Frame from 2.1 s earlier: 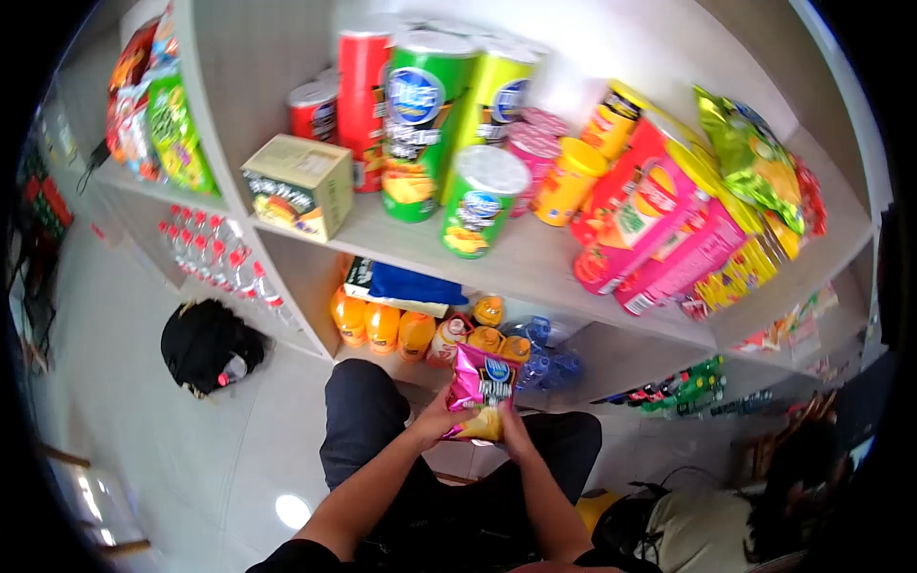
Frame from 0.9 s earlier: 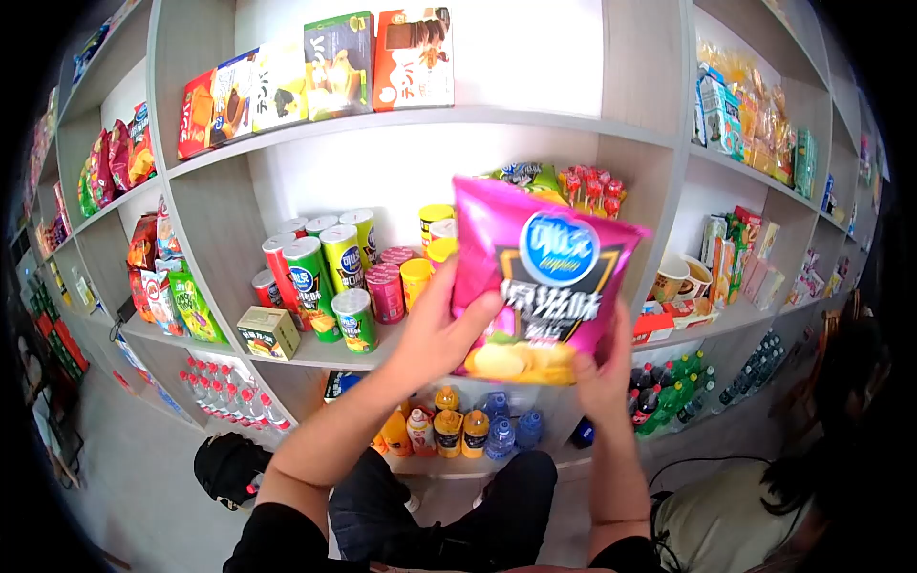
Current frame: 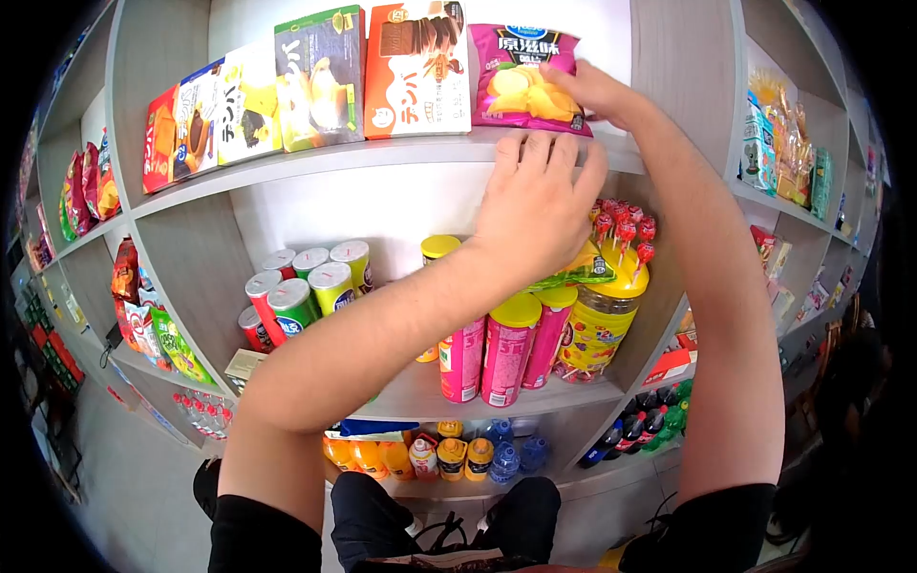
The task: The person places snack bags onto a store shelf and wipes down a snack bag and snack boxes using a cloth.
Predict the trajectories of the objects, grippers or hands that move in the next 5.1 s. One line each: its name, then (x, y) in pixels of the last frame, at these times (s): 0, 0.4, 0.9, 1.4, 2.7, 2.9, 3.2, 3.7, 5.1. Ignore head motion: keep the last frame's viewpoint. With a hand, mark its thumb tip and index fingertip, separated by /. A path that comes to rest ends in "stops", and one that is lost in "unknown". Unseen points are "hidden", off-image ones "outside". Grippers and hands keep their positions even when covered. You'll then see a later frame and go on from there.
green chip bag: (582, 268) (582, 268) (582, 268) (582, 268) (427, 432) (417, 465) (449, 504) (445, 506) (371, 480)
left hand: (576, 204)/(587, 153) (595, 203)/(577, 158) (593, 182)/(576, 160) (533, 243)/(545, 198) (415, 386)/(408, 369) (376, 484)/(372, 480) (414, 545)/(410, 540) (437, 518)/(437, 505) (374, 494)/(377, 484)
right hand: (534, 70)/(559, 74) (530, 115)/(550, 99) (529, 117)/(563, 111) (604, 101)/(608, 93) (514, 384)/(533, 361) (455, 518)/(483, 478) (463, 530)/(475, 508) (459, 525)/(468, 509) (386, 431)/(383, 422)

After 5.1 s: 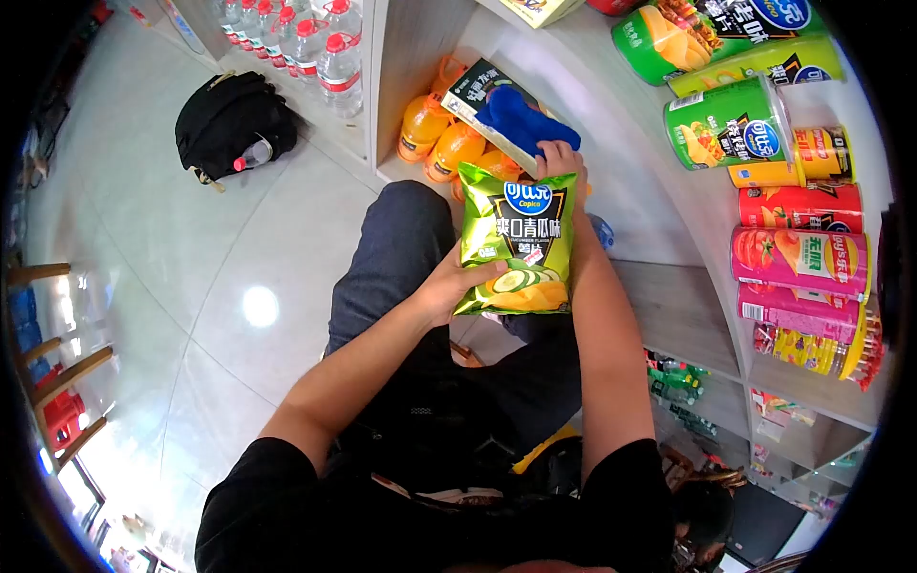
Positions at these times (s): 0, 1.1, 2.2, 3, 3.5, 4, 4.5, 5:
green chip bag: (517, 241) (522, 288) (502, 291) (504, 321) (502, 338) (509, 322) (527, 323) (519, 310)
blue cloth: (527, 122) (673, 354) (489, 344) (558, 358) (524, 332) (546, 281) (645, 309) (650, 310)
left hand: (504, 266)/(502, 239) (532, 332)/(538, 299) (506, 313)/(511, 269) (514, 330)/(517, 286) (525, 330)/(521, 292) (528, 304)/(532, 291) (536, 293)/(534, 289) (513, 261)/(519, 274)
right hand: (537, 158)/(541, 144) (544, 321)/(553, 312) (528, 235)/(532, 212) (547, 272)/(551, 252) (542, 271)/(556, 256) (552, 277)/(561, 269) (568, 279)/(576, 281) (593, 290)/(595, 284)

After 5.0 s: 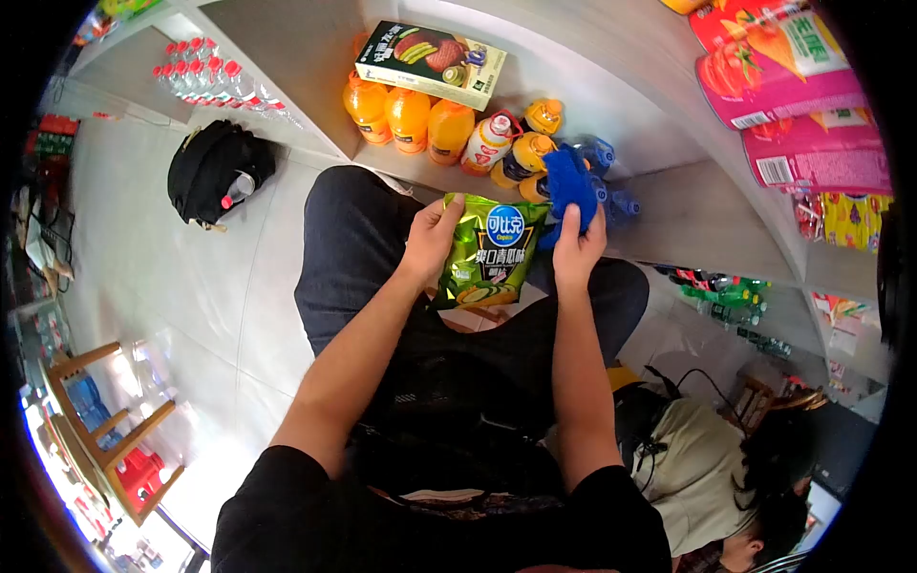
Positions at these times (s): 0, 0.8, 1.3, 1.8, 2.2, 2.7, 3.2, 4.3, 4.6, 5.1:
green chip bag: (489, 252) (483, 275) (486, 261) (489, 247) (461, 278) (485, 242) (492, 235) (466, 222) (461, 217) (446, 179)
blue cloth: (569, 186) (492, 212) (519, 200) (593, 191) (495, 222) (531, 184) (550, 184) (510, 191) (515, 195) (458, 224)
left hand: (461, 200)/(476, 213) (481, 227)/(491, 231) (461, 202)/(481, 219) (444, 185)/(465, 200) (438, 195)/(457, 203) (440, 185)/(460, 190) (473, 206)/(481, 204) (424, 182)/(462, 189) (421, 181)/(457, 188) (434, 197)/(447, 191)
right hand: (567, 205)/(573, 199) (508, 230)/(523, 214) (530, 218)/(540, 204) (595, 206)/(586, 195) (458, 258)/(465, 219) (536, 200)/(533, 193) (549, 199)/(542, 198) (513, 215)/(514, 203) (520, 211)/(519, 217) (463, 251)/(476, 218)

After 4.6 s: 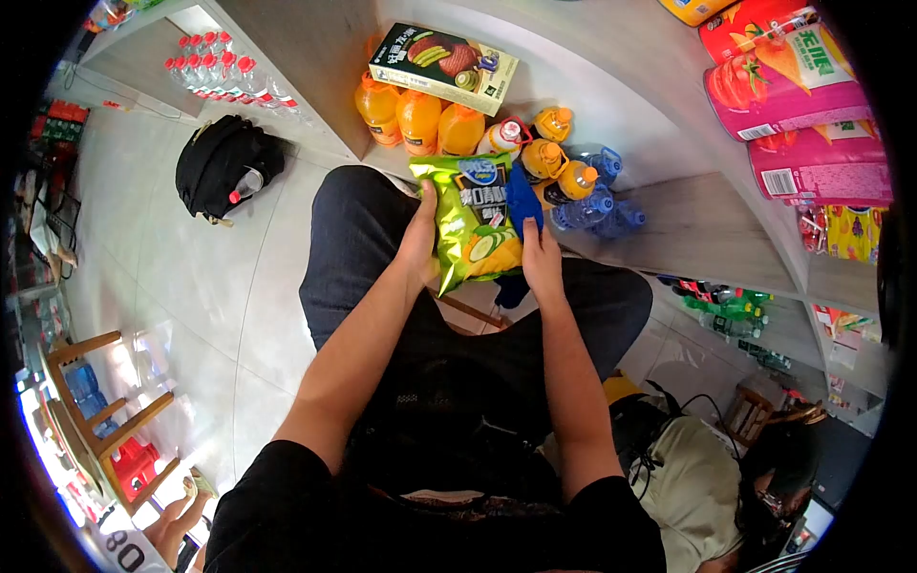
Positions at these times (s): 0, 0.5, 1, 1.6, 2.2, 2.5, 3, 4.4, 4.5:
green chip bag: (470, 221) (456, 182) (473, 203) (483, 197) (470, 208) (459, 184) (477, 226) (484, 222) (485, 225)
blue cloth: (523, 201) (466, 227) (537, 207) (543, 197) (516, 194) (457, 235) (536, 189) (571, 110) (531, 62)
left hand: (432, 183)/(466, 192) (443, 200)/(457, 195) (455, 190)/(467, 189) (472, 201)/(444, 181) (451, 189)/(479, 199) (435, 185)/(477, 190) (456, 194)/(492, 203) (470, 202)/(468, 200) (472, 205)/(472, 202)
right hand: (528, 217)/(526, 223) (471, 254)/(484, 222) (543, 210)/(529, 210) (530, 217)/(542, 222) (517, 222)/(515, 213) (471, 264)/(476, 233) (540, 207)/(529, 204) (584, 121)/(581, 126) (553, 66)/(564, 67)

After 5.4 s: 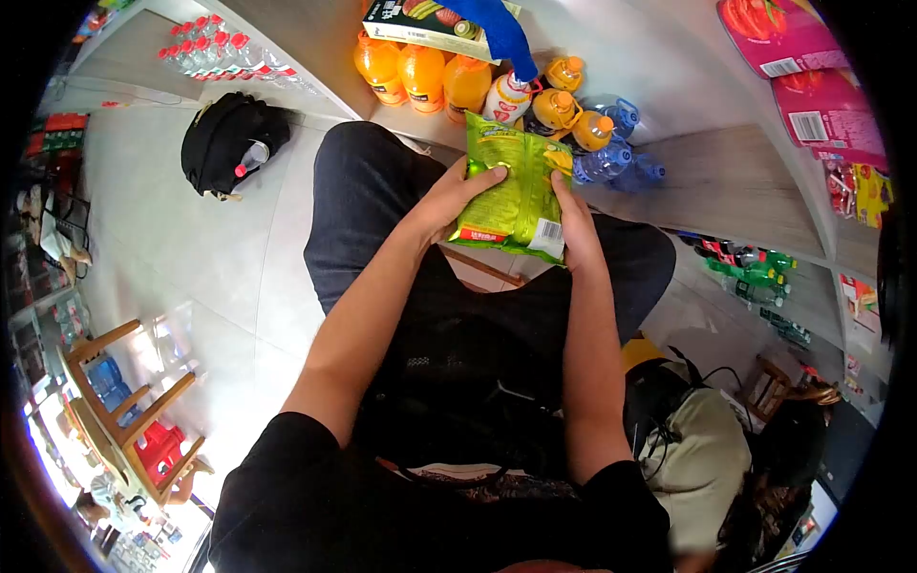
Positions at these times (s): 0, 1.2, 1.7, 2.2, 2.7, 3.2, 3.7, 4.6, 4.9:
green chip bag: (513, 191) (505, 184) (504, 183) (509, 177) (523, 184) (520, 185) (512, 199) (515, 197) (535, 192)
left hand: (506, 167)/(505, 160) (481, 150)/(497, 163) (479, 151)/(495, 164) (486, 153)/(493, 147) (506, 173)/(502, 151) (502, 167)/(503, 161) (477, 140)/(500, 164) (478, 143)/(499, 158) (516, 186)/(517, 177)
right hand: (558, 172)/(539, 183) (555, 166)/(530, 174) (553, 166)/(530, 171) (558, 166)/(533, 165) (553, 169)/(552, 159) (567, 164)/(557, 158) (577, 162)/(551, 159) (582, 161)/(559, 157) (597, 162)/(576, 157)

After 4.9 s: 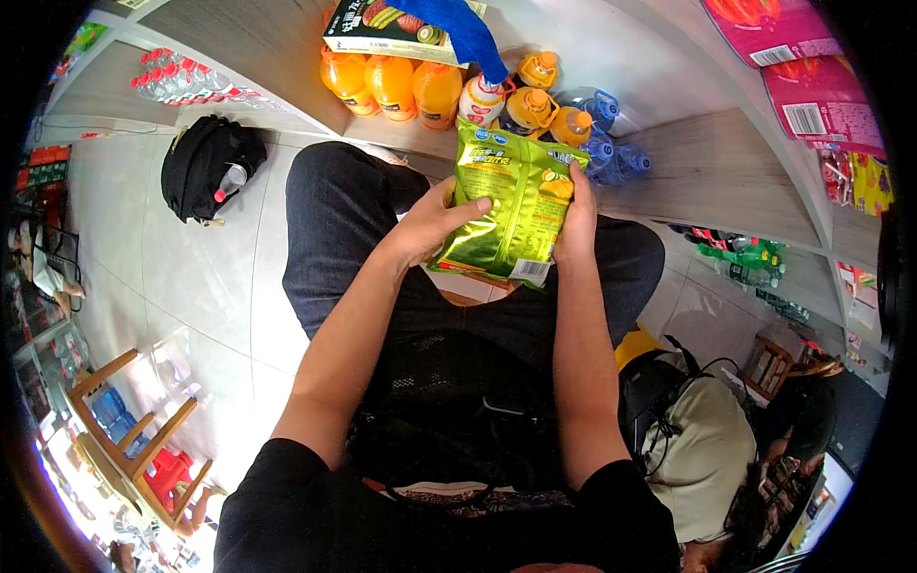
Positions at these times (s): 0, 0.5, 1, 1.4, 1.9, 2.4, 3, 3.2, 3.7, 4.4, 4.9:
left hand: (490, 200)/(492, 188) (497, 219)/(492, 182) unknown

